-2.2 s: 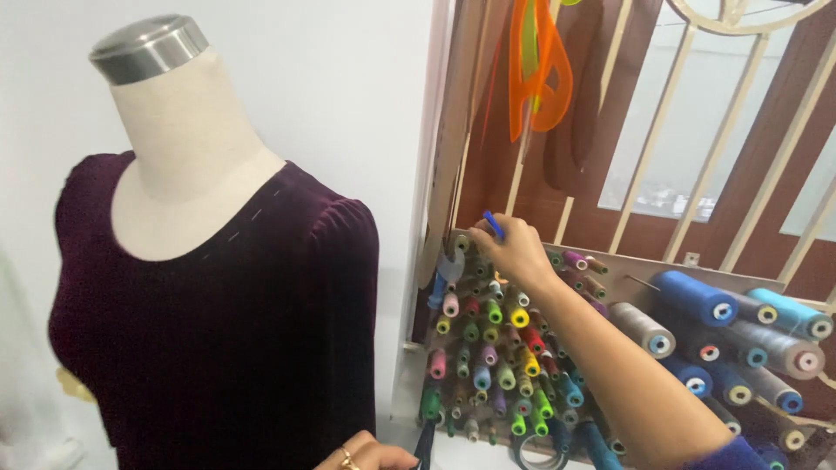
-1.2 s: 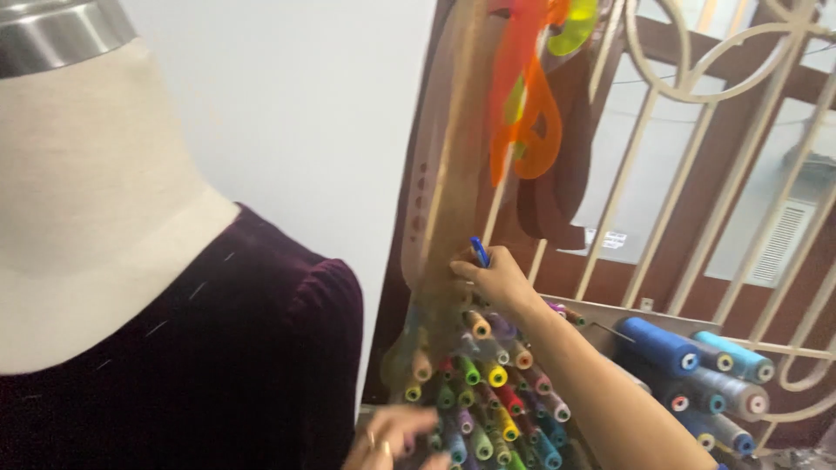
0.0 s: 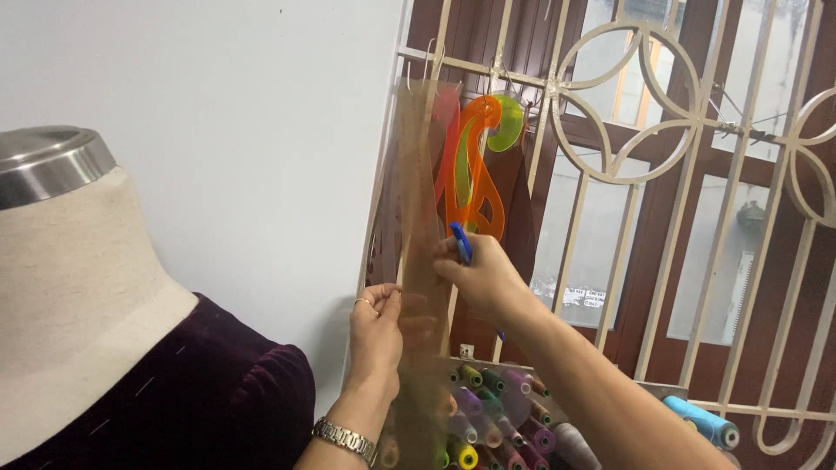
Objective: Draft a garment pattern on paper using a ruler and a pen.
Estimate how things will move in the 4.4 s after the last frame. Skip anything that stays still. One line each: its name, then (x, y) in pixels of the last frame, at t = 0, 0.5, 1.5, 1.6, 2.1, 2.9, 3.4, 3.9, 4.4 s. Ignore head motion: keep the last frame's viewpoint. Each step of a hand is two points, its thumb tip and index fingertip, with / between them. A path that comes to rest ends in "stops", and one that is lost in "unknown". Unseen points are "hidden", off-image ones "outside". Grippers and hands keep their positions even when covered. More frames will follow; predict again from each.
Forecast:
blue ballpoint pen: (464, 247) (479, 192) (575, 116) (577, 116) (563, 156) (536, 125) (528, 90) (518, 97) (533, 58)
clear French curve ruler with pink markings: (392, 235) (392, 235) (414, 207) (413, 200) (413, 225) (352, 273) (284, 283) (261, 325) (233, 346)
large translucent yellowish curve ruler: (422, 294) (462, 295) (540, 239) (536, 239) (536, 274) (499, 291) (479, 292) (469, 288) (485, 249)
left hand: (392, 294)/(399, 290) (406, 283)/(411, 277) (404, 281)/(409, 262) (401, 271)/(405, 252) (389, 289)/(390, 272) (335, 408)/(341, 379) (290, 439)/(300, 403) outside/(283, 439) outside/(270, 453)
right hand: (439, 260)/(437, 264) (458, 201)/(453, 210) (519, 120)/(520, 119) (523, 124)/(523, 122) (521, 164)/(522, 171) (497, 158)/(503, 160) (485, 136)/(507, 127) (481, 152)/(492, 141) (488, 117)/(504, 114)

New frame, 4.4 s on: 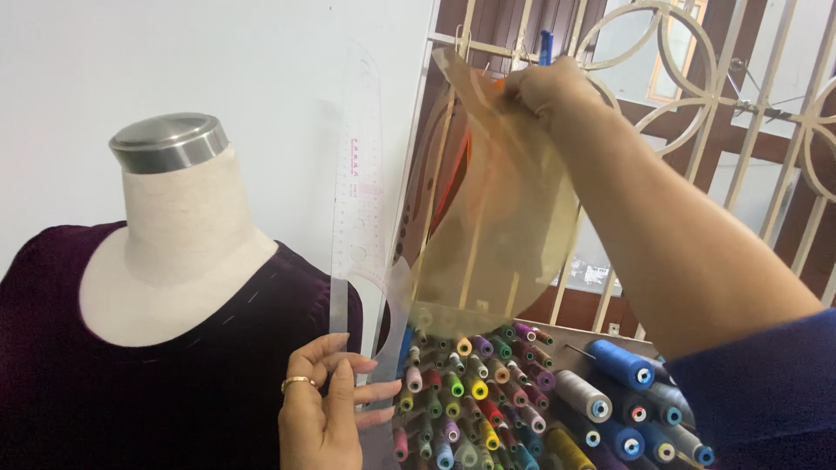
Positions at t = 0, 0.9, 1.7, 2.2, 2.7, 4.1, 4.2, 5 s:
blue ballpoint pen: (546, 51) (596, 10) (555, 74) (559, 65) (547, 71) (508, 238) (533, 263) outside
clear French curve ruler with pink markings: (358, 235) (353, 212) (371, 223) (379, 227) (387, 234) (397, 270) (397, 284) outside
large translucent yellowish curve ruler: (503, 209) (623, 142) (576, 204) (595, 210) (599, 219) (464, 238) (464, 238) hidden
left hand: (339, 363)/(345, 340) (333, 339)/(341, 313) (351, 341)/(358, 320) (358, 346)/(362, 323) (363, 348)/(368, 326) (374, 393)/(370, 369) (378, 411)/(371, 386) outside
right hand: (508, 99)/(521, 96) (528, 72)/(547, 83) (548, 104)/(521, 97) (513, 86)/(529, 95) (498, 103)/(517, 105) (489, 255)/(499, 255) (509, 277)/(514, 281) outside

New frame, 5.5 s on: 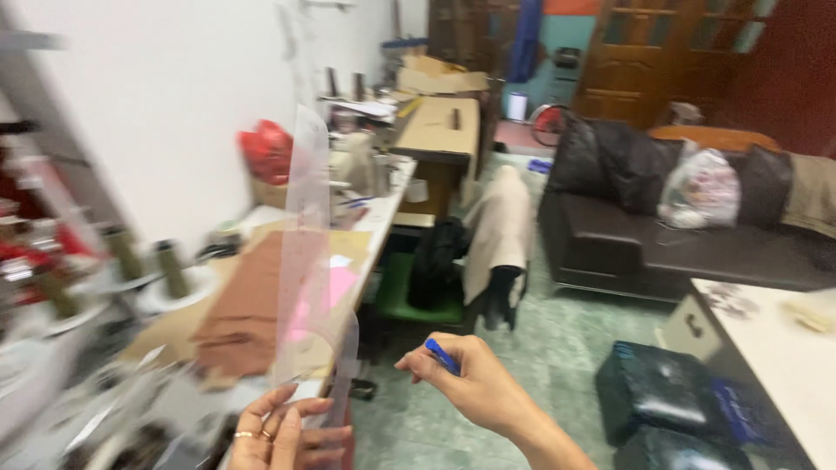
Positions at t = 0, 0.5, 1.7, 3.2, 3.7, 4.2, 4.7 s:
blue ballpoint pen: (443, 356) (570, 226) (570, 110) (472, 81) (469, 81) (463, 85) (460, 88)
clear French curve ruler with pink markings: (308, 287) (443, 181) (558, 121) (468, 85) (449, 81) (445, 90) (441, 94)
left hand: (287, 418)/(286, 392) (427, 231)/(425, 226) (533, 127)/(536, 130) (452, 89)/(450, 85) (448, 92)/(446, 91) (407, 112)/(402, 109) (399, 111)/(394, 114)
right hand: (405, 353)/(397, 375) (600, 195)/(549, 225) (566, 120)/(560, 114) (471, 83)/(468, 84) (466, 84)/(464, 83) (461, 86)/(459, 89) (458, 89)/(456, 92)

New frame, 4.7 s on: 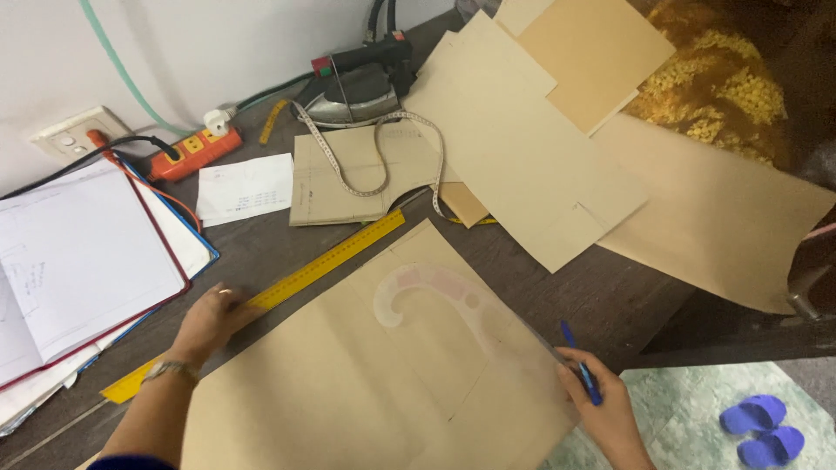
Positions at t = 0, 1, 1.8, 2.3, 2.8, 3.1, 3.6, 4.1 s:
blue ballpoint pen: (581, 363) (495, 335) (521, 359) (526, 362) (512, 340) (514, 335) (523, 340) (538, 327)
clear French curve ruler with pink markings: (486, 317) (453, 317) (456, 319) (456, 322) (455, 319) (454, 320) (462, 317) (486, 324)
yellow straight ruler: (255, 305) (175, 318) stops
left hand: (258, 310)/(249, 305) (420, 320)/(408, 283) (418, 304)/(399, 271) (418, 302)/(399, 272) (418, 302)/(398, 272) (418, 302)/(397, 272) (440, 328)/(415, 278) (425, 315)/(437, 301)
right hand: (561, 367)/(555, 354) (473, 370)/(476, 327) (501, 393)/(502, 352) (506, 395)/(506, 351) (505, 402)/(504, 352) (504, 396)/(505, 349) (508, 388)/(507, 340) (542, 354)/(526, 328)

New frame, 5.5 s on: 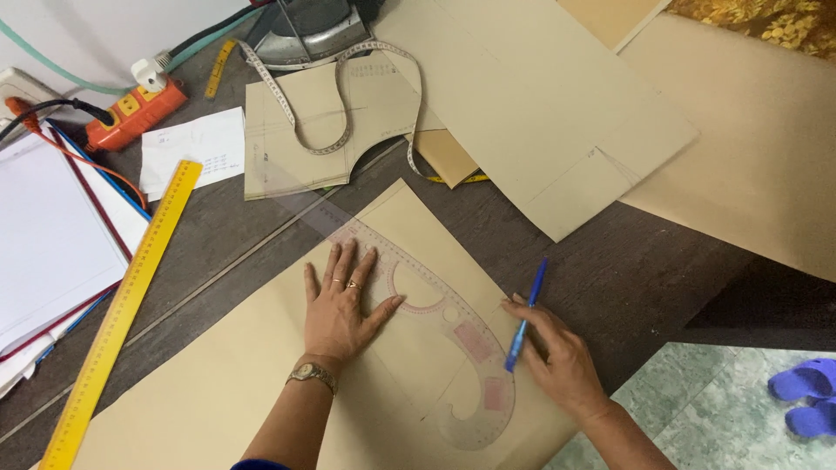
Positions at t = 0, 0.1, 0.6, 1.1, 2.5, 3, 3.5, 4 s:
blue ballpoint pen: (526, 315) (527, 322) (538, 330) stops
clear French curve ruler with pink markings: (398, 261) (401, 263) (407, 262) (409, 261) (411, 260) (411, 260) (410, 262) (420, 272)
right hand: (523, 340)/(506, 308) (506, 346)/(507, 318) (519, 339)/(502, 323) (519, 342)/(503, 330) stops

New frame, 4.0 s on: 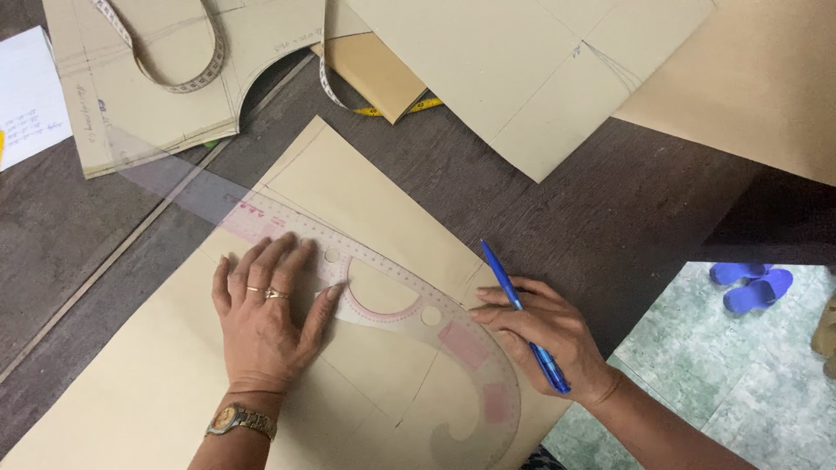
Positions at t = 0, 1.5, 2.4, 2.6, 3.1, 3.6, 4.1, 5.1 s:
left hand: (340, 287)/(306, 242) (342, 289)/(285, 228) (342, 289)/(285, 229) (341, 290)/(283, 229) (342, 289)/(285, 230) (341, 290)/(287, 231) (343, 289)/(288, 232) (349, 292)/(298, 237)

